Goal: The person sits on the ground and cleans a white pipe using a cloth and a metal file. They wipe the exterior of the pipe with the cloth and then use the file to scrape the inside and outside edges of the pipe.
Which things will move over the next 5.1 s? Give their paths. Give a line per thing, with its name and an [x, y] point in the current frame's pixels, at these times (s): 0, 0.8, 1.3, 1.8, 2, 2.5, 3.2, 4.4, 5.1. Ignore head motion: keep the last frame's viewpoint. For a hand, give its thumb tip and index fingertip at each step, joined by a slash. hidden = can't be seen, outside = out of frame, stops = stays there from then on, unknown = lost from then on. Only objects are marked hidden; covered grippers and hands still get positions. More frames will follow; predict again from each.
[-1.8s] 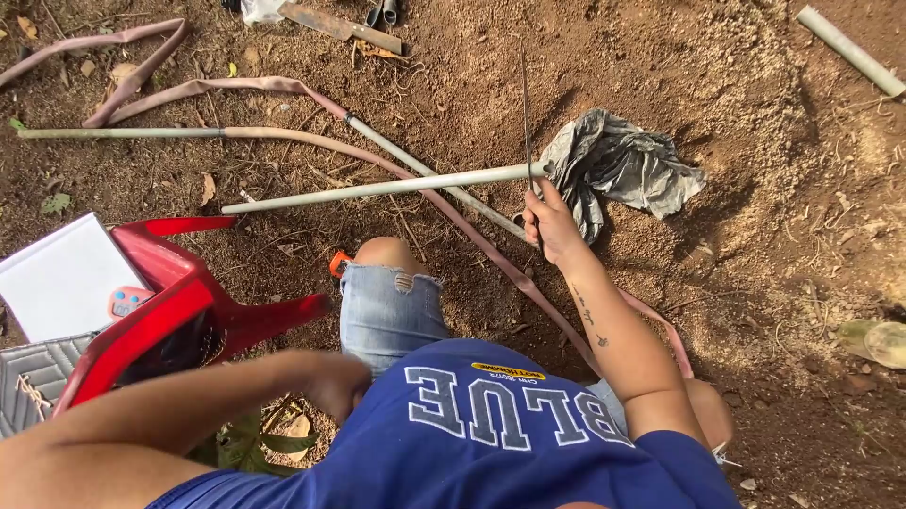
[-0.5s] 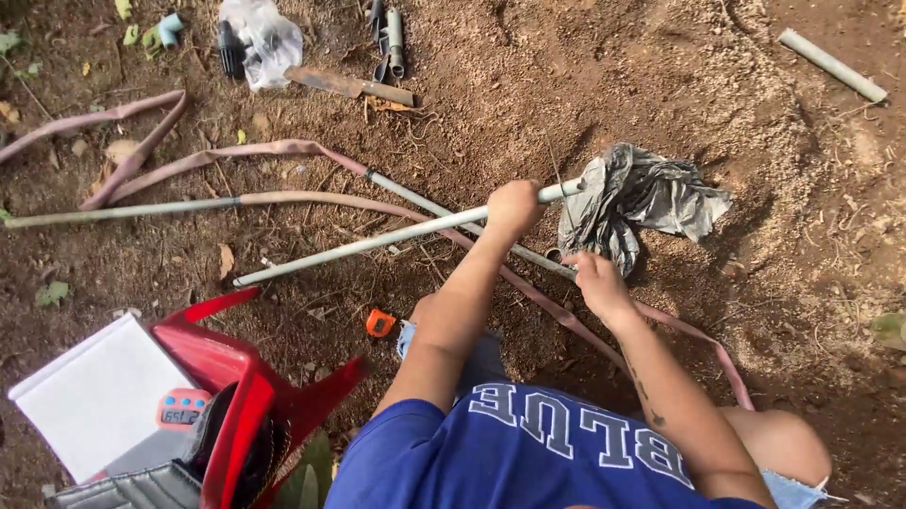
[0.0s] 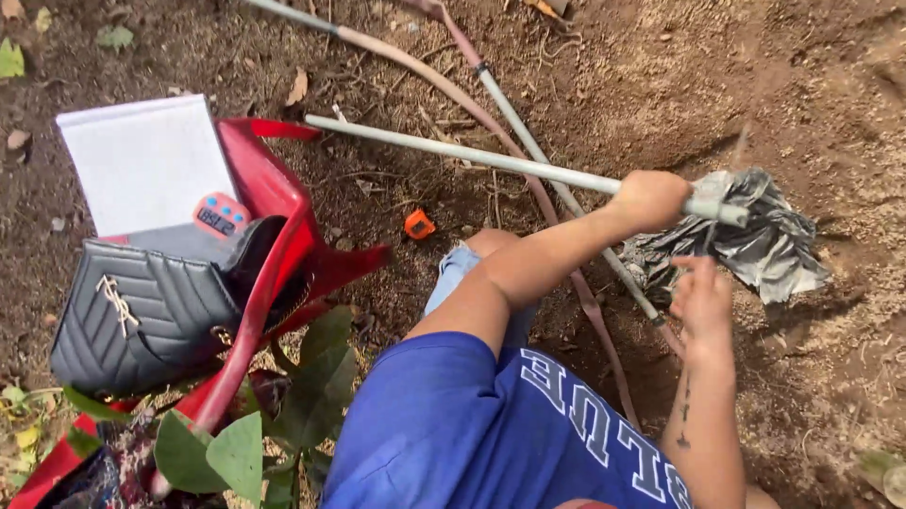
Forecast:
long white PVC pipe: [527, 167] [530, 175] [519, 159] [546, 153] [546, 156] [553, 150] [533, 155] [522, 155] [521, 165]
thin metal file blade: [722, 201] [727, 185] [687, 220] [714, 207] [727, 224] [731, 210] [729, 192] [696, 184] [692, 223]
left hand: [671, 215]/[674, 206] [671, 213]/[662, 210] [668, 179]/[658, 181] [706, 168]/[687, 169] [714, 185]/[694, 171] [720, 171]/[721, 149] [700, 178]/[684, 172] [683, 180]/[667, 184] [675, 209]/[675, 197]
right hand: [708, 257]/[672, 261] [714, 242]/[678, 245] [674, 283]/[644, 284] [688, 292]/[679, 272] [715, 290]/[704, 273] [704, 290]/[699, 261] [695, 273]/[689, 252] [675, 266]/[653, 266] [689, 265]/[658, 268]

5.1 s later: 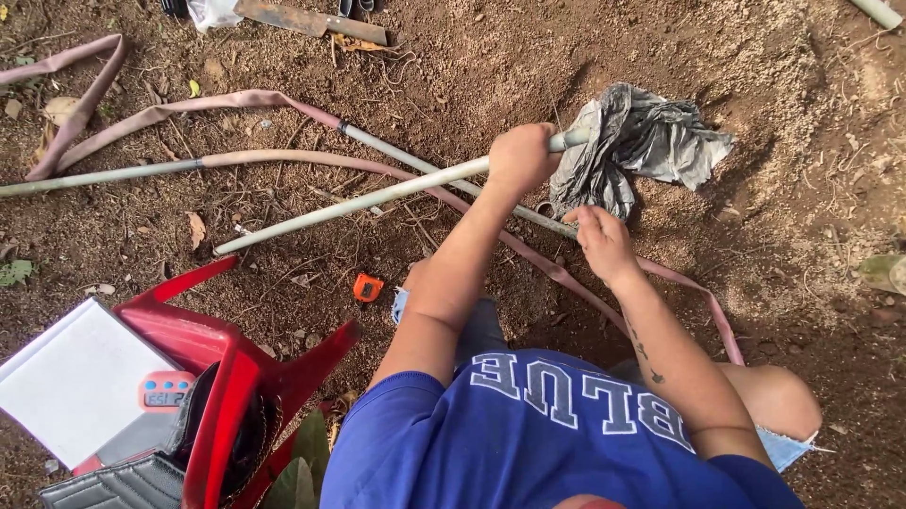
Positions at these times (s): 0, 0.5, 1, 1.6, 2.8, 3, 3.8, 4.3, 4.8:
long white PVC pipe: [403, 189] [397, 186] [399, 194] [394, 190] [411, 156] [408, 156] [389, 173] [396, 187] [381, 173]
thin metal file blade: [569, 167] [565, 157] [556, 124] [559, 155] [562, 137] [558, 134] [553, 141] [566, 145] [552, 162]
left hand: [553, 159]/[549, 148] [549, 155]/[543, 145] [547, 164]/[545, 150] [541, 158]/[536, 149] [538, 105]/[536, 103] [537, 104]/[537, 102] [535, 136]/[528, 126] [547, 155]/[544, 142] [526, 135]/[518, 121]
right hand: [585, 205]/[565, 219] [584, 208]/[564, 221] [583, 197]/[562, 213] [584, 215]/[562, 228] [585, 208]/[570, 198] [585, 210]/[569, 206] [583, 213]/[566, 221] [577, 184]/[562, 201] [577, 222]/[565, 240]

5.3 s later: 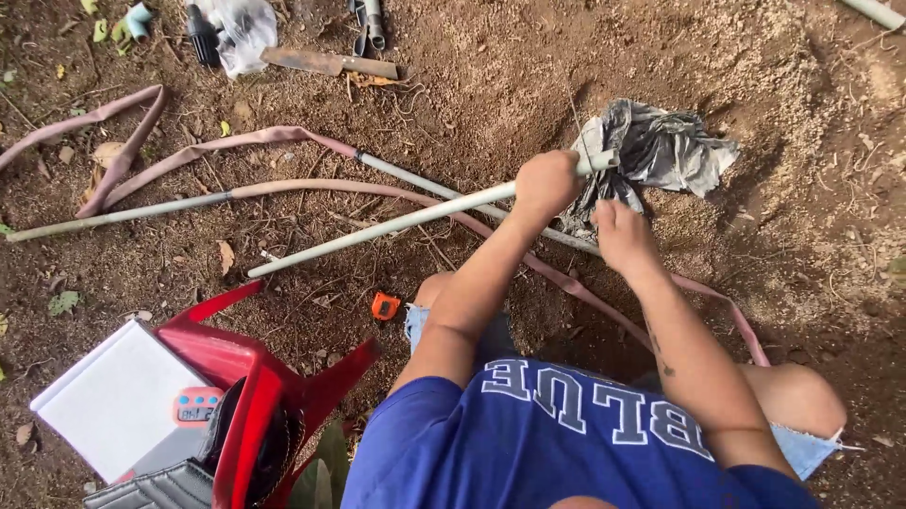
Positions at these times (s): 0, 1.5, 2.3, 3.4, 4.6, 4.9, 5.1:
long white PVC pipe: [432, 213] [413, 205] [408, 206] [410, 209] [403, 219] [397, 211] [416, 220]
thin metal file blade: [587, 153] [567, 174] [571, 193] [565, 174] [565, 176] [556, 179] [584, 172]
left hand: [577, 181]/[570, 173] [554, 169]/[545, 156] [543, 162]/[537, 153] [546, 175]/[541, 161] [541, 180]/[540, 170] [538, 168]/[532, 156] [562, 185]/[560, 175]
right hand: [602, 198]/[593, 221] [595, 245]/[592, 252] [597, 247]/[583, 259] [579, 208]/[570, 230] [574, 200]/[565, 225] [574, 219]/[563, 240] [585, 197]/[578, 224]

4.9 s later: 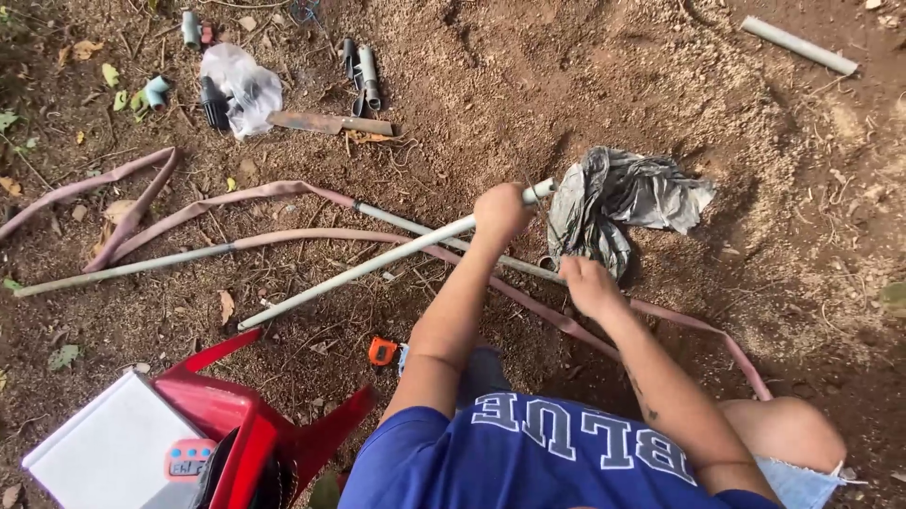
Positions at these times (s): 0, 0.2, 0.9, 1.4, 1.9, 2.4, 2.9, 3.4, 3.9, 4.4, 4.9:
long white PVC pipe: [398, 253] [416, 260] [418, 265] [422, 264] [412, 255] [431, 260] [419, 264] [405, 262] [408, 269] [430, 268] [432, 269]
thin metal file blade: [546, 219] [572, 212] [575, 214] [573, 212] [562, 217] [580, 203] [572, 218] [562, 230] [572, 230] [582, 210] [584, 212]
left hand: [530, 209]/[524, 199] [553, 225]/[551, 216] [555, 228]/[551, 218] [559, 226]/[556, 217] [546, 215]/[540, 205] [572, 230]/[570, 224] [555, 224]/[556, 216] [538, 217]/[536, 211] [552, 230]/[546, 224] [574, 240]/[570, 232] [576, 242]/[572, 233]
right hand: [565, 256]/[557, 276] [574, 235]/[570, 261] [580, 242]/[575, 264] [582, 241]/[577, 267] [584, 259]/[575, 284] [599, 246]/[592, 270] [591, 254]/[584, 281] [580, 269]/[571, 295] [587, 264]/[580, 290] [595, 253]/[589, 279] [595, 248]/[585, 276]

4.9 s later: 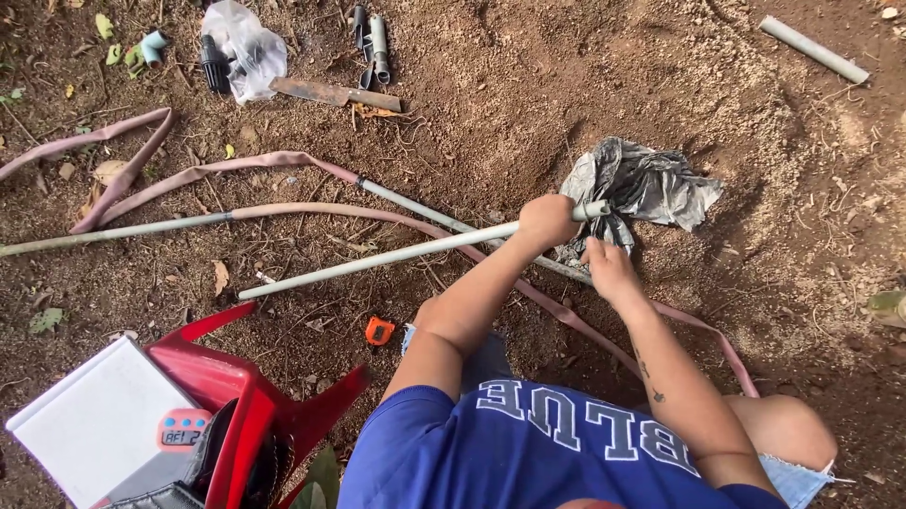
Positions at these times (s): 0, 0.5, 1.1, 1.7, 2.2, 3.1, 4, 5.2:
long white PVC pipe: [425, 249] [406, 243] [406, 239] [416, 242] [404, 233] [423, 247] stops
thin metal file blade: [582, 198] [573, 214] [564, 208] [574, 199] [563, 205] [578, 197] stops
left hand: [571, 228]/[567, 219] [553, 214]/[550, 205] [548, 203]/[544, 197] [562, 213]/[561, 204] [546, 195]/[543, 189] [568, 224]/[563, 219] [570, 218]/[564, 208] [564, 215]/[560, 207]

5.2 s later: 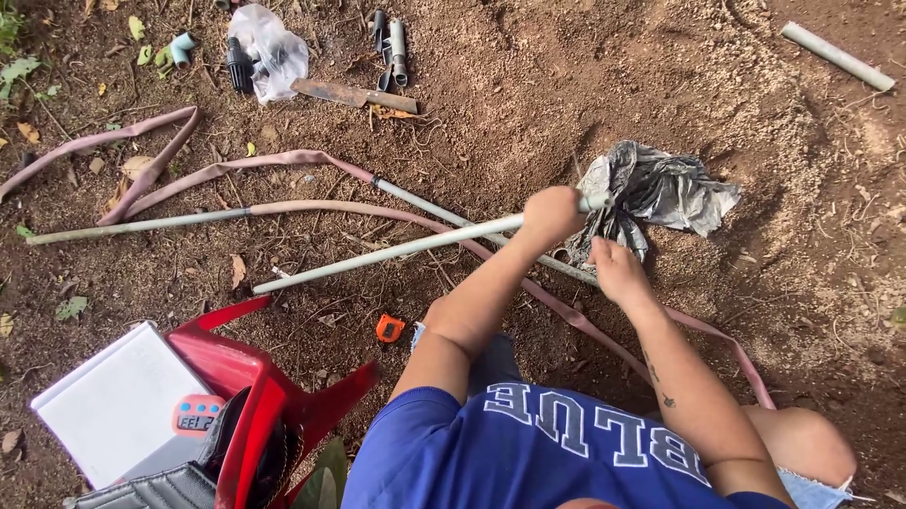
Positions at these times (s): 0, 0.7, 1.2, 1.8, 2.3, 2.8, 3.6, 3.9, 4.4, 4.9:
long white PVC pipe: [432, 242] [443, 242] [438, 245] [428, 235] [432, 240] [451, 245] [442, 251] [443, 253] [426, 237] [418, 231]
thin metal file blade: [586, 201] [594, 189] [588, 194] [588, 206] [595, 205] [609, 182] [597, 195] [597, 194] [584, 209] [578, 204]
left hand: [578, 219]/[575, 211] [590, 223]/[588, 215] [586, 226]/[579, 219] [569, 207]/[564, 196] [575, 219]/[571, 208] [595, 232]/[593, 223] [583, 235]/[580, 226] [585, 240]/[581, 230] [560, 206]/[557, 198] [560, 199]/[554, 188]
right hand: [597, 237]/[586, 265] [604, 231]/[600, 255] [602, 236]/[595, 265] [603, 244]/[590, 272] [607, 241]/[595, 271] [615, 224]/[605, 255] [605, 239]/[595, 268] [602, 231]/[593, 259] [597, 240]/[590, 272] [594, 244]/[589, 267]

